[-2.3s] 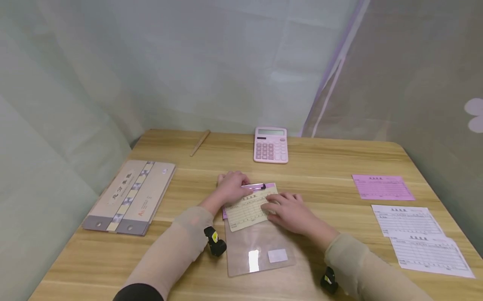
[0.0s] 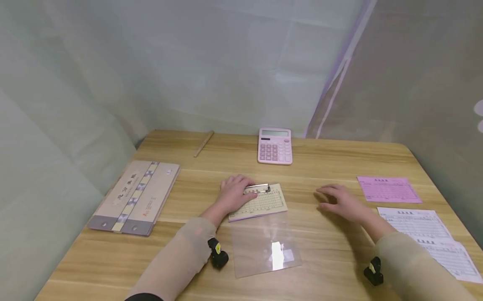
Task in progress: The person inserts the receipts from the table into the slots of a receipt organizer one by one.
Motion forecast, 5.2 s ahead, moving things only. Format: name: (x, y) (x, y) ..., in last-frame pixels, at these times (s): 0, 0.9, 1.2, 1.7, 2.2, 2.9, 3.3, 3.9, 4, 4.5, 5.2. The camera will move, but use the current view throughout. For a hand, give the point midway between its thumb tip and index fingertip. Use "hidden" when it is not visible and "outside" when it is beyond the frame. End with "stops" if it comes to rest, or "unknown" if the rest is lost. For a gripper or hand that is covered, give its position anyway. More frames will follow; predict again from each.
pink receipt: (389, 190) (389, 187) (379, 187) (365, 189) (365, 188) (364, 189) (364, 189) (365, 186) (365, 186) (362, 187) (357, 190)
right hand: (311, 199) (357, 192) (348, 192) (360, 185) (378, 189) (376, 193) (375, 193) (377, 189) (377, 189) (374, 193) (370, 189)

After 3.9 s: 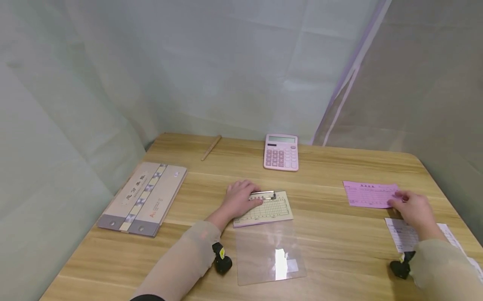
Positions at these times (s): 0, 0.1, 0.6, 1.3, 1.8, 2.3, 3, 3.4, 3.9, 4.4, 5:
pink receipt: (372, 195) (372, 195) (369, 196) (364, 198) (355, 195) (330, 193) (303, 210) (282, 224) (273, 223) (265, 222) (264, 220)
right hand: (385, 198) (385, 199) (381, 202) (377, 198) (368, 191) (344, 187) (313, 200) (295, 213) (285, 217) (278, 216) (274, 216)

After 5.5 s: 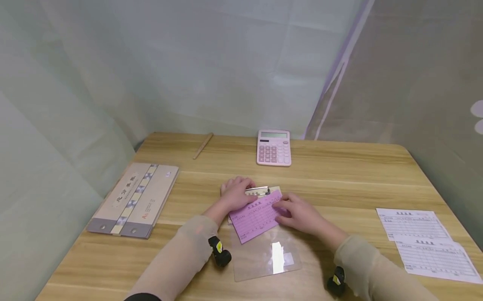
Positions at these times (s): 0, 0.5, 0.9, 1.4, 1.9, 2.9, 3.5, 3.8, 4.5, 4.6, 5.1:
pink receipt: (258, 216) (258, 215) (257, 215) (256, 214) (255, 212) (253, 206) stops
right hand: (266, 213) (266, 213) (263, 212) (262, 214) (261, 211) (257, 206) stops

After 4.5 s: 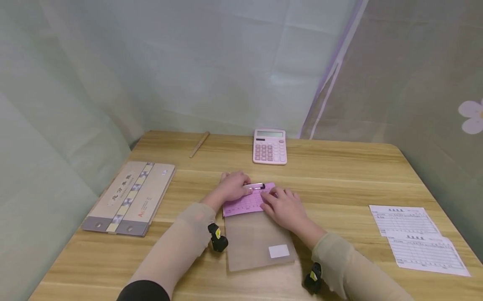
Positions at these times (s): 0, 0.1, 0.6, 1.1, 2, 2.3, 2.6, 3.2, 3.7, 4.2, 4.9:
white receipt: (404, 222) (404, 222) (404, 222) (404, 222) (404, 222) (404, 222) (391, 219) (394, 218) (377, 210) (378, 210) (372, 207)
right hand: (254, 200) (254, 200) (253, 201) (268, 204) (341, 199) (369, 206) (393, 212) (404, 219) (383, 208) (394, 215) (391, 211)

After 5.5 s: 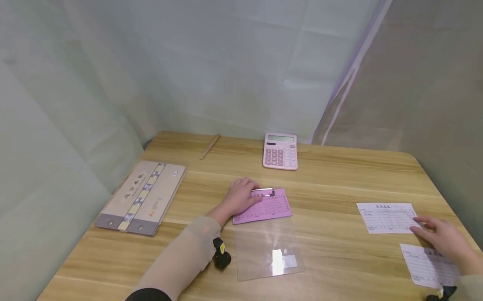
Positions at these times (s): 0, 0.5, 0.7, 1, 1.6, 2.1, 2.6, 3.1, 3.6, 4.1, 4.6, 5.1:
white receipt: (388, 218) (387, 217) (387, 215) (388, 215) (393, 214) (387, 215) (370, 210) (349, 197) (312, 206) (288, 220) (275, 223) (268, 223)
right hand: (407, 223) (406, 222) (406, 222) (406, 222) (408, 220) (403, 215) (383, 210) (363, 196) (323, 201) (296, 210) (282, 213) (273, 210)

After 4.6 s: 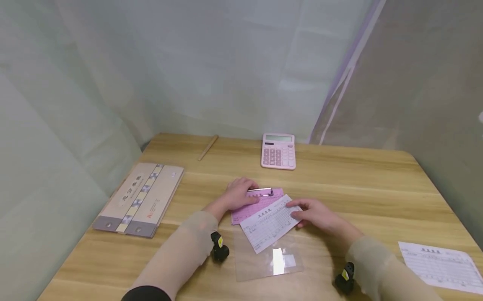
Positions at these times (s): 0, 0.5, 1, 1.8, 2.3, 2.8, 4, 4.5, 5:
white receipt: (271, 223) (263, 223) (267, 219) (263, 219) (262, 219) (263, 218) (259, 216) stops
right hand: (280, 213) (271, 210) (275, 207) (272, 213) (271, 212) (271, 212) (266, 211) (265, 208) (263, 207)

